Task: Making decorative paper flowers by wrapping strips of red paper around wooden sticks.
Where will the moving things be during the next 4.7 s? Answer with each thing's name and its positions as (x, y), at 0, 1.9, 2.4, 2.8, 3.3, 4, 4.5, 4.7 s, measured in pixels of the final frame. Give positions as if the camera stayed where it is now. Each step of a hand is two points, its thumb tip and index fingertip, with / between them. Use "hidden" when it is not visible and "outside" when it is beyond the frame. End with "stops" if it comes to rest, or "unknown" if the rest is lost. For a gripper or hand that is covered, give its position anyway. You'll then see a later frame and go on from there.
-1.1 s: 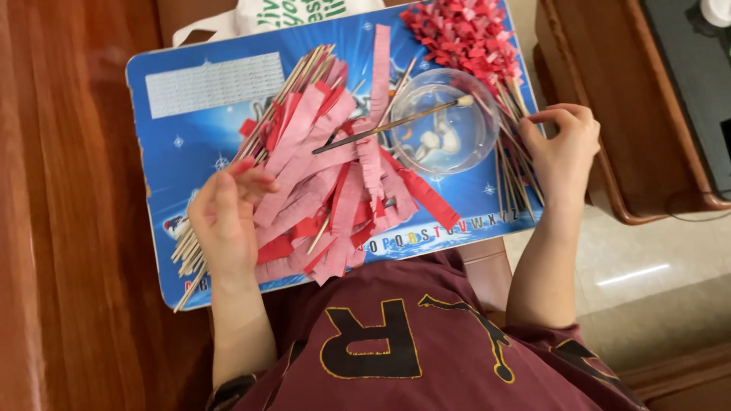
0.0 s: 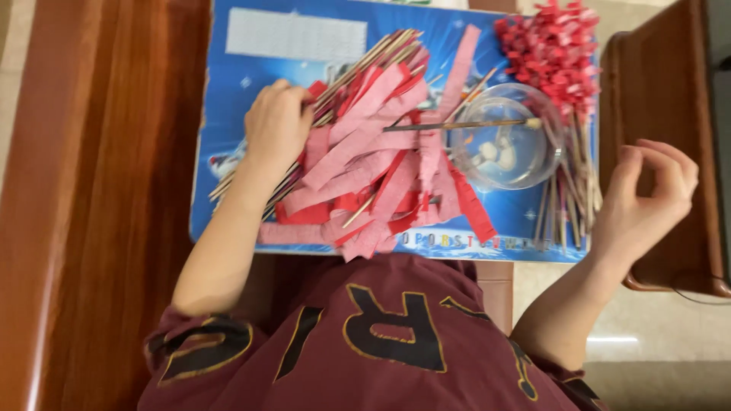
thin wooden stick: hidden hidden (622, 164) (619, 161) (621, 175) (630, 180) (545, 133) (494, 135)
fringed red and pink paper strip: hidden hidden (373, 110) (376, 103) (380, 105) (374, 103) (311, 134) (302, 154)
left hand: (309, 108)/(309, 103) (384, 98)/(373, 81) (387, 78)/(377, 72) (393, 95)/(380, 78) (389, 88)/(387, 71) (373, 59)/(378, 38) (328, 76)/(339, 76) (312, 112)/(320, 113)

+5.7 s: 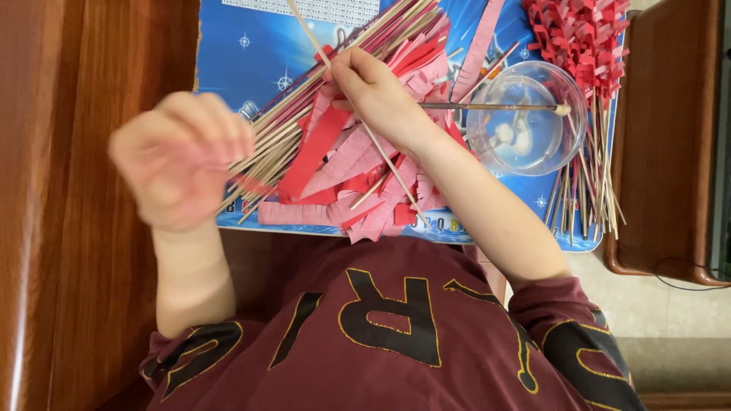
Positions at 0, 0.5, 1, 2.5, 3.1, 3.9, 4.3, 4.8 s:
thin wooden stick: (358, 112) (391, 116) (598, 133) (558, 148) (558, 148) (549, 157) (546, 160) (548, 164)
fringed red and pink paper strip: (223, 171) (275, 166) (458, 92) (609, 80) (624, 81) (615, 87) (621, 76) (625, 93)
left hand: (189, 168)/(200, 157) (286, 88)/(280, 67) outside (609, 28)/(621, 12) (596, 32)/(615, 9) (595, 43)/(606, 20) (589, 46)/(605, 23) (588, 50)/(606, 31)
right hand: (337, 63)/(327, 77) (371, 46)/(357, 56) (626, 100)/(599, 108) (569, 143)/(564, 137) (563, 150)/(557, 145) (552, 154)/(554, 147) (551, 155)/(551, 148) (554, 161)/(551, 156)

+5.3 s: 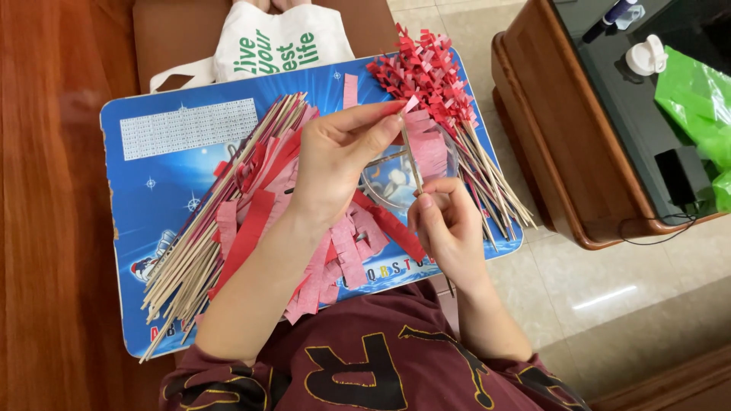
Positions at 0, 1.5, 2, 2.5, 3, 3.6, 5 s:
thin wooden stick: (425, 203) (410, 189) (407, 190) (405, 196) (398, 201) (400, 196) (405, 188)
fringed red and pink paper strip: (426, 143) (380, 114) (383, 126) (394, 146) (386, 175) (380, 157) (378, 167)
left hand: (393, 125)/(400, 104) (346, 94)/(356, 82) (343, 96)/(357, 83) (342, 99)/(350, 87) (338, 108)/(349, 102) (339, 105)/(349, 91) (345, 105)/(359, 89)
right hand: (426, 197)/(423, 192) (413, 208)/(422, 195) (411, 205)/(417, 196) (410, 209)/(415, 200) (408, 216)/(408, 208) (407, 211)/(406, 205) (410, 204)/(418, 197)

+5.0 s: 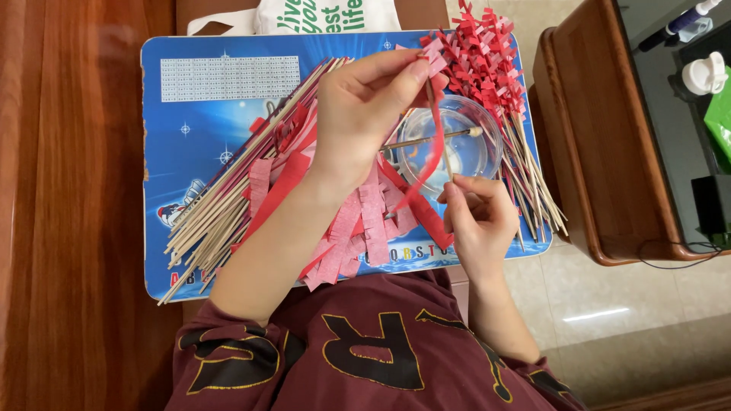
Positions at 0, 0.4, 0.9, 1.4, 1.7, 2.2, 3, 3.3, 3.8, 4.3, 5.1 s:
thin wooden stick: (449, 171) (445, 173) (451, 171) (453, 170) (450, 169) (443, 179) (451, 181) (454, 181) (449, 158) stops
fringed red and pink paper strip: (437, 143) (455, 139) (458, 140) (460, 131) (437, 141) (457, 127) (481, 153) (484, 154) (436, 146) (444, 138) (410, 128)
left hand: (418, 69)/(434, 55) (413, 69)/(428, 47) (419, 80)/(441, 76) (433, 86)/(438, 71) (432, 82)/(428, 78) (448, 101)/(452, 89) (468, 121)/(472, 107) (469, 120)/(473, 105) (423, 72)/(429, 68) (420, 71)/(396, 65) (412, 69)/(417, 52)
right hand: (451, 188)/(461, 183) (451, 192)/(450, 187) (457, 190)/(457, 188) (449, 187)/(459, 183) (448, 183)/(460, 179) (499, 157)/(505, 136) (494, 87)/(496, 91) (496, 87)/(495, 98) (455, 174)/(440, 163) (447, 176)/(434, 164) (447, 178)/(442, 165)

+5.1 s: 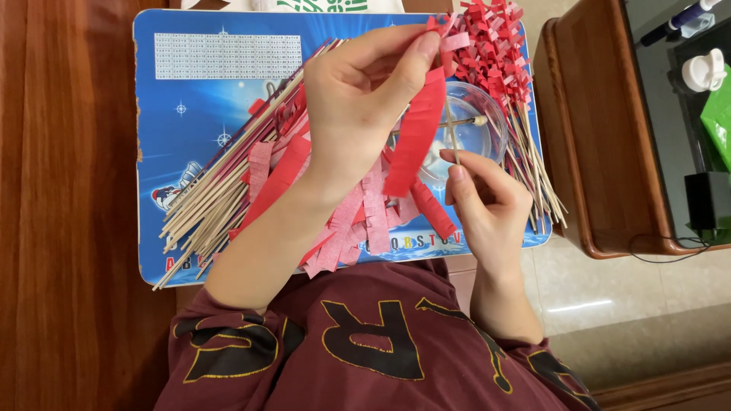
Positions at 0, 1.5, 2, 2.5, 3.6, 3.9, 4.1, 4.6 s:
thin wooden stick: (455, 146) (446, 147) (445, 142) (447, 149) (456, 165) (441, 144) (435, 144) (439, 150)
fringed red and pink paper strip: (421, 114) (425, 128) (410, 117) (412, 129) (451, 149) (451, 104) stops
left hand: (427, 51)/(433, 34) (429, 53)/(437, 45) (423, 48)/(429, 44) (429, 58)/(441, 54) (436, 80)/(459, 69) (430, 55)/(441, 42) (422, 37)/(439, 10) (421, 38)/(454, 50)
right hand: (454, 168)/(449, 155) (448, 171)/(440, 155) (447, 166)/(444, 146) (448, 172)/(437, 157) (470, 189)/(443, 199) (449, 183)/(422, 185) (433, 182)/(413, 175) (446, 182)/(419, 186)

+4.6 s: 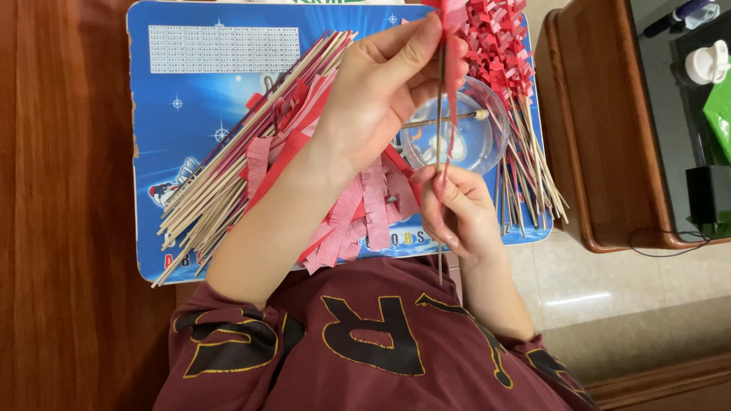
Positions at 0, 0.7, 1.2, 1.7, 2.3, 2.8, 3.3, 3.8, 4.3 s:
thin wooden stick: (439, 144) (448, 148) (435, 142) (449, 148) (459, 151) (440, 134) (446, 140) (451, 147) (442, 141)
fringed red and pink paper strip: (452, 97) (456, 97) (449, 85) (463, 91) (472, 103) (468, 83) (466, 86) (469, 86) (459, 80)
left hand: (422, 28)/(454, 40) (433, 44)/(465, 49) (427, 35)/(454, 30) (442, 53)/(471, 70) (453, 70)/(477, 81) (435, 45)/(455, 37) (441, 51)/(469, 47) (446, 55)/(478, 46) (441, 51)/(456, 36)
right hand: (446, 177)/(418, 181) (459, 180)/(428, 191) (441, 181)/(415, 187) (463, 185)/(438, 204) (470, 187)/(448, 200) (436, 170)/(412, 168) (453, 176)/(420, 180) (464, 176)/(433, 189) (448, 167)/(429, 162)

